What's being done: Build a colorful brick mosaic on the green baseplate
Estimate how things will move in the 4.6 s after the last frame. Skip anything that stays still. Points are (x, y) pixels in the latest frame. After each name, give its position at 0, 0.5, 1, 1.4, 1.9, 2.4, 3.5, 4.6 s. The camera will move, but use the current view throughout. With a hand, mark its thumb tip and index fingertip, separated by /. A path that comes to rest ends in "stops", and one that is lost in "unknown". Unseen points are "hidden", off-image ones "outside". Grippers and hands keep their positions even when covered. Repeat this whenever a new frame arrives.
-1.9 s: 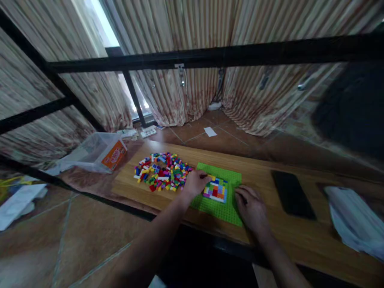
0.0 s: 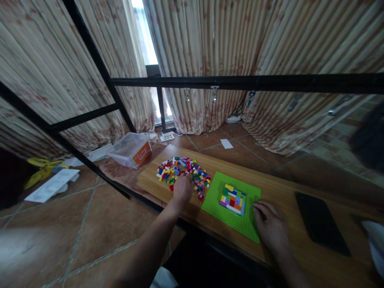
lime green brick: hidden hidden hidden hidden hidden hidden (232, 208) (240, 192)
right hand: (254, 210)/(252, 206) (255, 210)/(252, 206) (255, 210)/(252, 206) (255, 210)/(252, 206) (255, 210)/(252, 206) (255, 209)/(252, 206) (248, 214)/(242, 203) (243, 194)/(241, 191)

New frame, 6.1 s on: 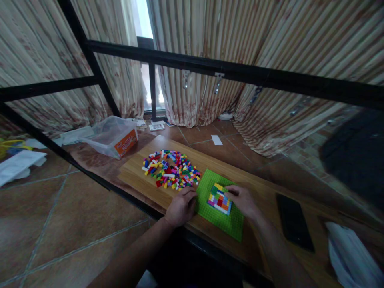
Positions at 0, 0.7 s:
left hand: (194, 200)/(200, 198) (198, 213)/(202, 207)
right hand: (225, 193)/(222, 191) (220, 208)/(227, 187)

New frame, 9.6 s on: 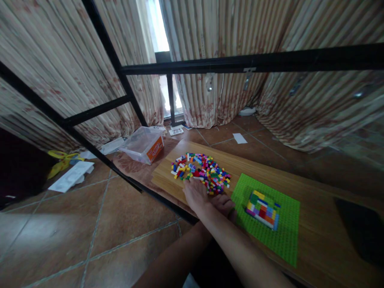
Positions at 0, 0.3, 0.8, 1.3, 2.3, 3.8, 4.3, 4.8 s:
red brick: hidden (185, 185) (188, 192) (188, 193) (187, 196) (194, 189) stops
left hand: (236, 213)/(234, 211) (235, 212)/(235, 210) (234, 210)/(234, 208) (238, 207)/(237, 203) (236, 208)/(235, 209) (238, 217)/(239, 204) (237, 215)/(237, 201) unknown
right hand: (186, 188)/(186, 187) (182, 189)/(185, 186) (201, 197)/(194, 191) (201, 198)/(196, 194) (190, 198)/(184, 197) (213, 176)/(209, 171) (213, 176)/(211, 175) (225, 210)/(220, 199)

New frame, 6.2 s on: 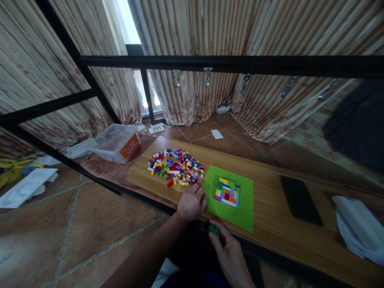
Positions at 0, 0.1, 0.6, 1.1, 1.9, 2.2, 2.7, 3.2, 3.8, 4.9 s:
dark green brick: (213, 230) (212, 230) (216, 227) (222, 223) (243, 194) (239, 188) stops
right hand: (211, 232)/(209, 222) (210, 233)/(208, 222) (213, 230)/(213, 222) (219, 227)/(221, 219) (240, 198)/(242, 192) (238, 192)/(239, 186) (235, 191)/(235, 185) (235, 192)/(233, 187) (235, 191)/(234, 184) (236, 182)/(233, 186)

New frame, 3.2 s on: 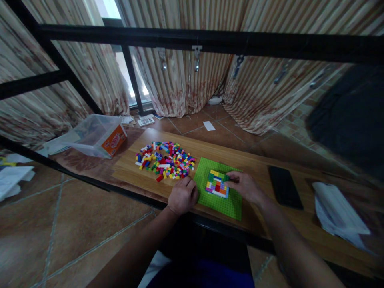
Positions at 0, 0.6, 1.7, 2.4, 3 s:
left hand: (196, 188)/(196, 190) (196, 189)/(195, 190) (196, 189)/(195, 190) (195, 190)/(195, 190) (207, 207)/(204, 191)
right hand: (225, 183)/(223, 179) (225, 182)/(224, 176) (226, 174)/(224, 177) (224, 180)/(222, 179) (223, 181)/(225, 173)

